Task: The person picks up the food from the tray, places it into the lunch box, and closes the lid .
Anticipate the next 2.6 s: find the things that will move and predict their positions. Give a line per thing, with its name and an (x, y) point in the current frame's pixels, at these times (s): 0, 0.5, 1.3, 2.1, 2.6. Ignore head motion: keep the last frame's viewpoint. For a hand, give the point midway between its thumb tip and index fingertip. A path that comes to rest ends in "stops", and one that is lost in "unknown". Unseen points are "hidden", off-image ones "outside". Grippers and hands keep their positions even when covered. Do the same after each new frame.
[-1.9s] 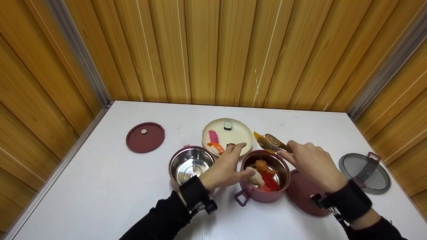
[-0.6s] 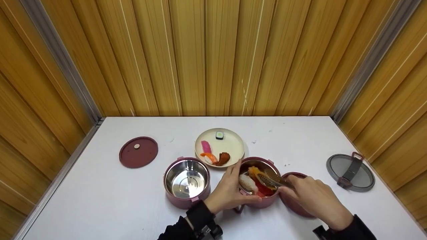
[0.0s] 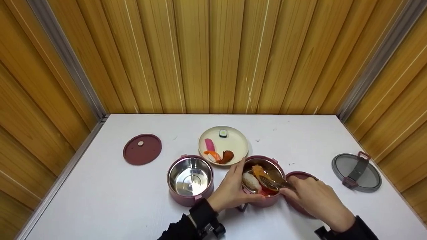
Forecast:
perforated metal tongs: (274, 182) (273, 183) (275, 182) (270, 171) hidden
right hand: (288, 192) (287, 191) (288, 192) (283, 182) unknown

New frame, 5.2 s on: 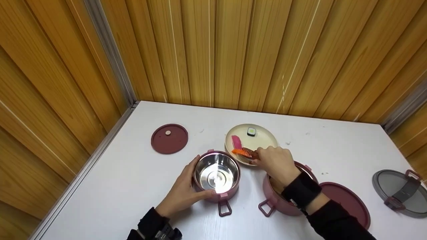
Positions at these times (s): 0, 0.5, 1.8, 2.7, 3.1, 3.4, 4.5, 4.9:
perforated metal tongs: (251, 155) (251, 154) (254, 149) (250, 149) (242, 160) (235, 166) (220, 173) (220, 174)
orange shrimp sushi: (241, 153) (241, 153) (243, 147) (237, 145) (227, 157) (219, 163) (209, 173) (209, 174)
right hand: (262, 163) (260, 164) (265, 158) (262, 160) (254, 171) (247, 175) (233, 181) (232, 182)

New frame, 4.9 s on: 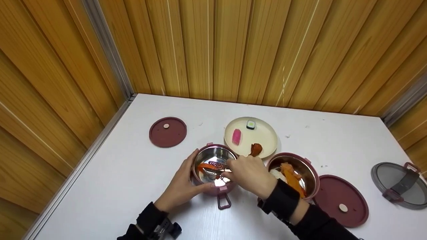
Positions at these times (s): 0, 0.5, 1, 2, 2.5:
perforated metal tongs: (220, 167) (221, 166) (230, 148) (251, 125) hidden
right hand: (232, 176) (232, 174) (238, 159) (262, 135) unknown

